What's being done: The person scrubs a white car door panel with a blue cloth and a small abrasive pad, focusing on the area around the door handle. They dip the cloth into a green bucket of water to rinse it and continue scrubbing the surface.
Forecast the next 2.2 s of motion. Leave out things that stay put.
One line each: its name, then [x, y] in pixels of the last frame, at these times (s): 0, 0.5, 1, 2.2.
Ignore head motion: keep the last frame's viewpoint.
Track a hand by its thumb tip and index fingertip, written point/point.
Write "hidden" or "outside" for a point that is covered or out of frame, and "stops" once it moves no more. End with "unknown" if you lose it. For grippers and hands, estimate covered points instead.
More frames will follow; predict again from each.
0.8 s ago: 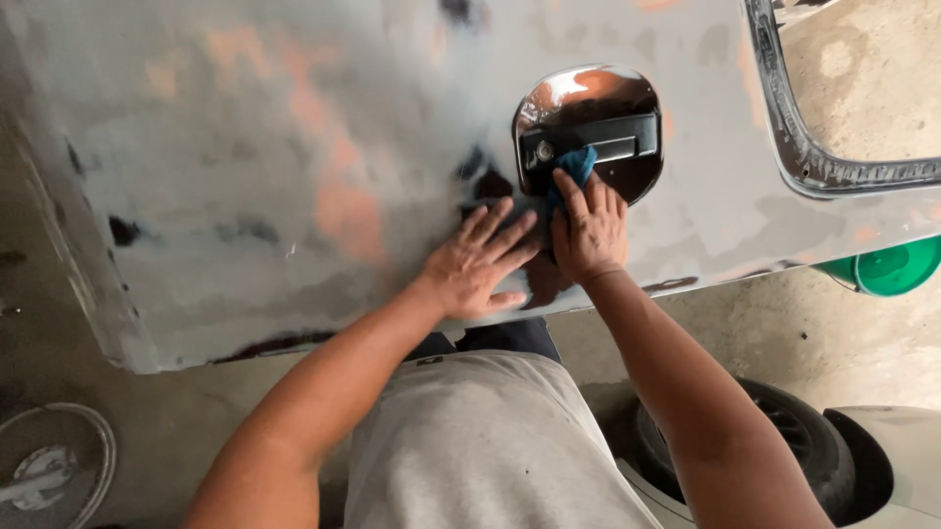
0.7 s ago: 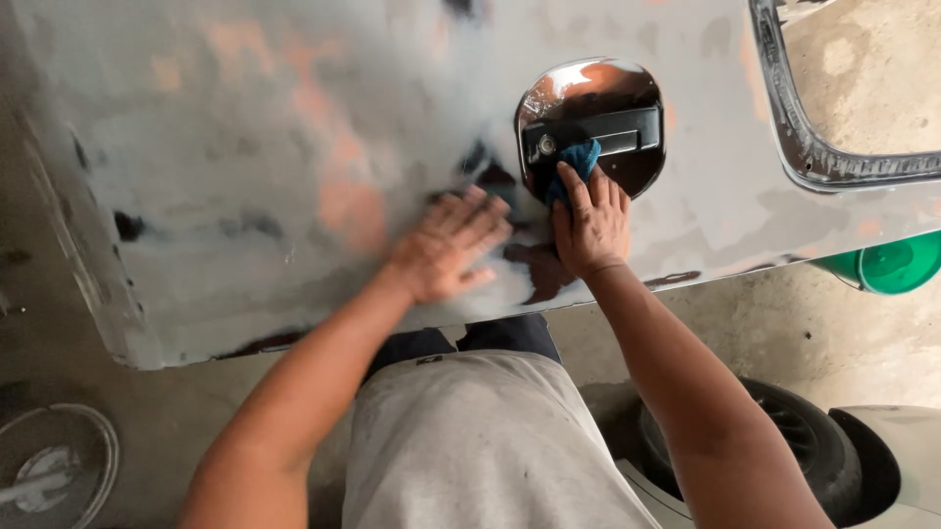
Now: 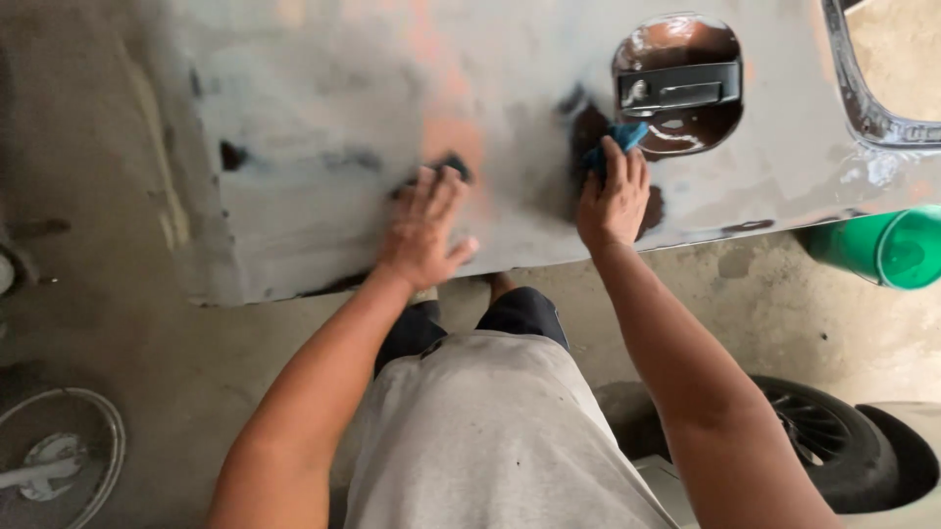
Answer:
blue cloth: [617, 143] [347, 207] [299, 219] [296, 233]
dark rectangular abrasive pad: [434, 176] [443, 203] [467, 198] [669, 155]
left hand: [471, 233]/[453, 175] [343, 211]/[354, 190] [322, 256]/[288, 203] [362, 260]/[316, 220]
right hand: [593, 172]/[606, 137] [361, 227]/[353, 179] [453, 241]/[454, 199] [634, 200]/[657, 146]

